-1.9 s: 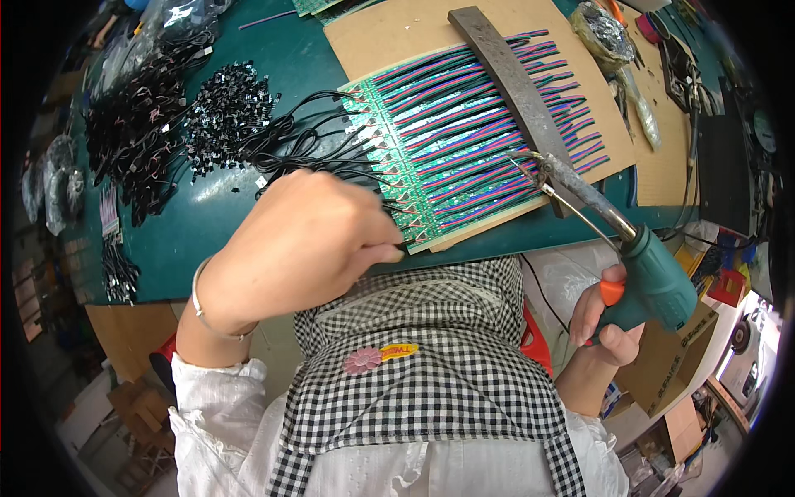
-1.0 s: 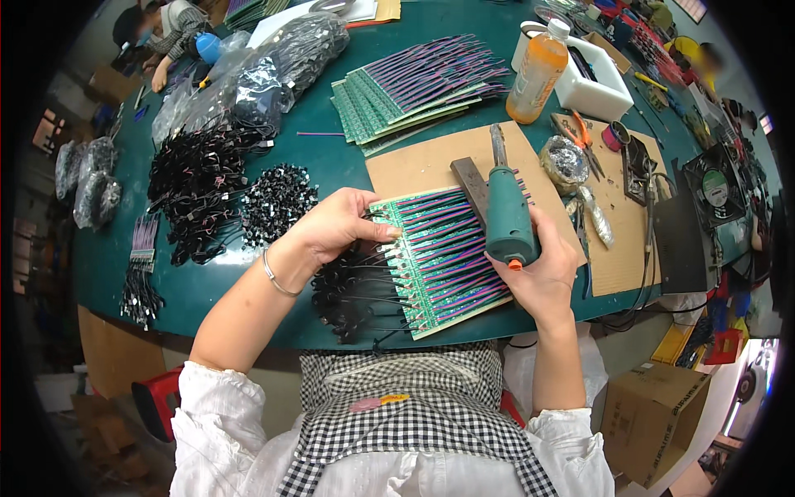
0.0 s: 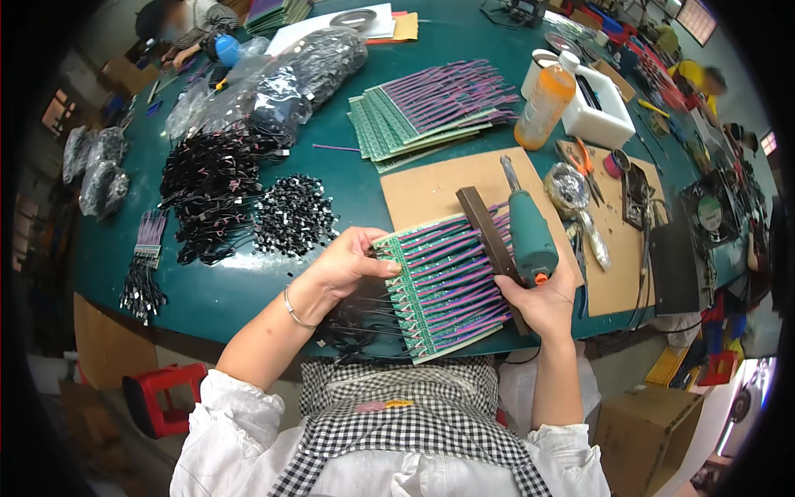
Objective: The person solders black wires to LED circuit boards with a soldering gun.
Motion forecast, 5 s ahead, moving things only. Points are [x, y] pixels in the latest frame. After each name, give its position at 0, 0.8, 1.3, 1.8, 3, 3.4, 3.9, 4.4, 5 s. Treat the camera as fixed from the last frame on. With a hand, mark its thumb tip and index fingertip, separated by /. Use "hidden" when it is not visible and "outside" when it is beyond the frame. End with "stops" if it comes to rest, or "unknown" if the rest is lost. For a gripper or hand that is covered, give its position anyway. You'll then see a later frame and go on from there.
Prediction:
green soldering gun: [529, 230] [528, 234] [522, 233] [545, 233] [509, 239] [477, 261] [594, 288] [482, 265] [511, 286]
dark metal bar: [493, 248] [501, 247] [494, 245] [505, 238] [479, 246] [451, 236] [515, 265] [457, 230] [460, 235]
circuit board strip with colored wires and black cables: [405, 296] [407, 296] [383, 308] [113, 303] [147, 252] stops
circuit board panel with colored wires: hidden hidden [441, 291] [441, 291] [440, 286] [433, 284] [436, 281] [427, 283] [422, 273]
left hand: [400, 271]/[409, 249] [403, 268]/[411, 250] [370, 274]/[374, 247] [91, 287]/[87, 278] [412, 352]/[433, 299] [416, 354]/[440, 304] [414, 353]/[440, 305] [416, 347]/[441, 301] [327, 261]/[322, 258]
right hand: [505, 277]/[529, 240] [514, 273]/[541, 235] [509, 275]/[537, 233] [523, 274]/[549, 232] [499, 280]/[524, 239] [474, 293]/[499, 251] [520, 313]/[557, 288] [484, 293]/[501, 254] [462, 343]/[486, 295]

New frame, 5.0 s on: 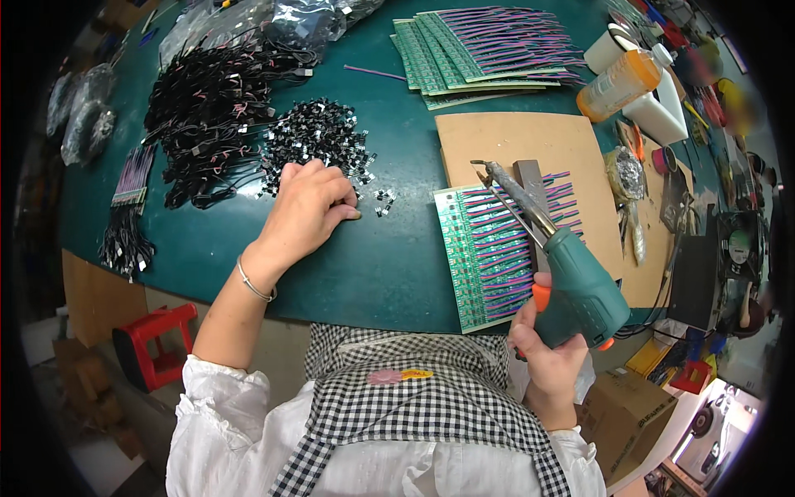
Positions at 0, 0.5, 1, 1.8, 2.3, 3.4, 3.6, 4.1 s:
green soldering gun: [574, 271] [540, 248] [560, 258] [548, 298] [557, 239] [538, 224] [560, 237] [550, 307]
small black component: [358, 211] hidden hidden hidden hidden [489, 276] [465, 244] [431, 200]
left hand: [351, 207]/[347, 203] [428, 263]/[441, 253] [472, 342]/[502, 335] [459, 309]/[466, 308] [450, 236]/[455, 233] [474, 282]/[481, 277] [445, 234]/[446, 240] [429, 202]/[427, 217]
right hand: [514, 326]/[543, 274] [481, 314]/[503, 257] [500, 328]/[519, 266] [500, 328]/[521, 287] [540, 267]/[574, 236] [489, 281]/[510, 245] [504, 280]/[526, 236] [511, 355]/[521, 305]

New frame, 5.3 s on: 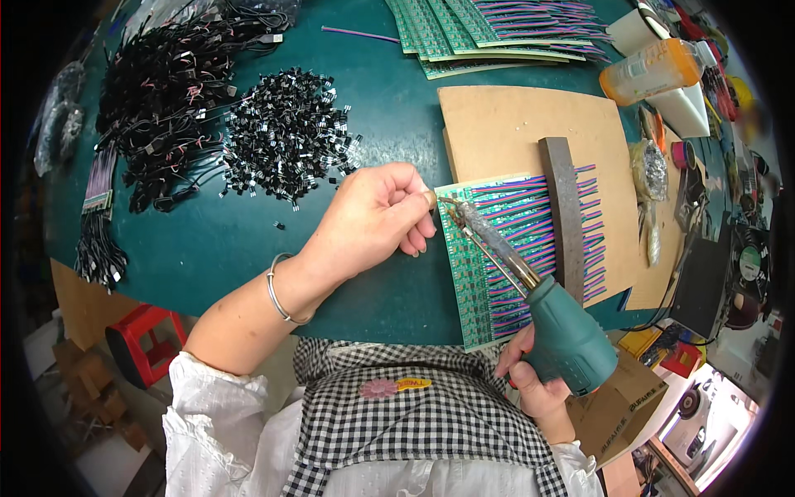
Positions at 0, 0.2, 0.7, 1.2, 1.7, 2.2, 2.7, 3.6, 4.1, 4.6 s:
green soldering gun: [563, 323] [571, 329] [590, 331] [588, 333] [585, 324] [583, 265] [559, 268] [563, 334] [557, 331] [560, 338]
small black component: hidden hidden hidden [381, 198] [377, 192] [501, 338] [494, 325] [438, 210] stops
left hand: [431, 195]/[428, 212] [432, 193]/[429, 212] [431, 192]/[431, 210] [373, 202]/[362, 195] [370, 200]/[373, 188] [481, 325]/[497, 313] [467, 319]/[475, 311] [431, 203]/[432, 218] stops
right hand: [508, 371]/[526, 343] [516, 379]/[531, 339] [540, 382]/[549, 317] [542, 382]/[548, 318] [534, 381]/[540, 310] [495, 329]/[539, 261] [494, 317]/[519, 286] [501, 375]/[521, 328] [500, 368]/[512, 345] [499, 371]/[515, 349]

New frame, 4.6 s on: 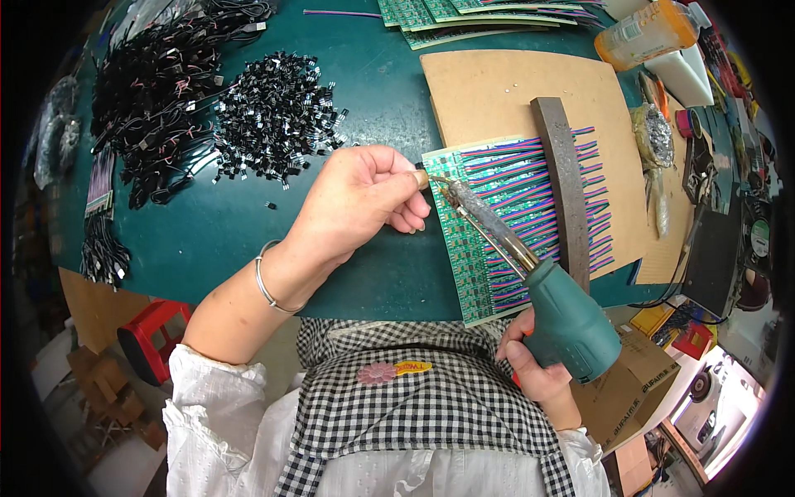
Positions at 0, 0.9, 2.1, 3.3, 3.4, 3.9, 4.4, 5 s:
green soldering gun: [565, 311] [594, 310] [637, 315] [596, 248] [577, 239] [559, 229] [549, 230] [579, 305]
small black component: hidden hidden [378, 167] [475, 290] [493, 306] [484, 296] [472, 292] [426, 191]
left hand: [424, 172]/[424, 189] [405, 176]/[404, 185] [375, 178]/[373, 163] [461, 295]/[481, 263] [471, 304]/[502, 278] [472, 305]/[480, 293] [462, 302]/[462, 289] [425, 187]/[421, 202]
right hand: [503, 346]/[519, 323] [538, 361]/[552, 295] [586, 369]/[591, 302] [511, 320]/[550, 246] [500, 310]/[531, 263] [495, 294]/[513, 277] [486, 293]/[509, 262] [515, 357]/[539, 288]

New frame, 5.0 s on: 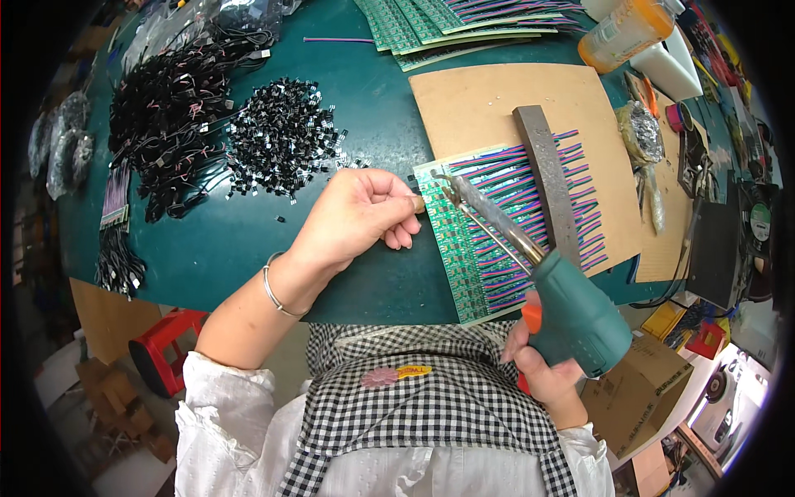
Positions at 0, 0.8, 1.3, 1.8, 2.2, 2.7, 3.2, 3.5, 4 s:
green soldering gun: [574, 304] [566, 309] [564, 306] [568, 312] [578, 306] [582, 303] [583, 307] [581, 304] [558, 274]
small black component: hidden hidden hidden hidden hidden hidden [370, 179] [386, 196] [479, 335]
left hand: [420, 199]/[418, 213] [422, 200]/[418, 216] [422, 200]/[418, 214] [423, 200]/[419, 213] [423, 199]/[416, 213] [408, 199]/[405, 208] [361, 181]/[360, 173] [381, 204]/[373, 203] [457, 361]/[469, 343]
right hand: [512, 357]/[535, 290] [512, 353]/[525, 308] [509, 348]/[524, 317] [515, 352]/[531, 316] [527, 353]/[538, 295] [534, 354]/[542, 295] [531, 357]/[540, 296] [522, 356]/[534, 289] [481, 347]/[517, 274]

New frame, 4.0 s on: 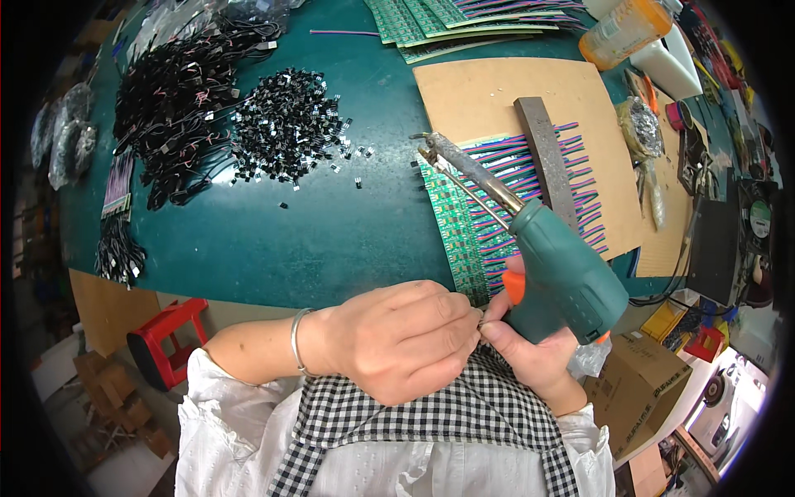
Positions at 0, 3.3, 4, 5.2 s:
green soldering gun: [559, 261] [588, 307] [591, 306] [556, 254]
small black component: [481, 321] [428, 200] stops
small black component: hidden hidden [362, 186] [483, 323]
left hand: [458, 347]/[470, 328] [430, 197]/[424, 213] [359, 189]/[352, 180] [455, 333]/[480, 334]
right hand: [482, 334]/[519, 261] [535, 349]/[547, 295] [536, 351]/[547, 292] [488, 321]/[514, 251]

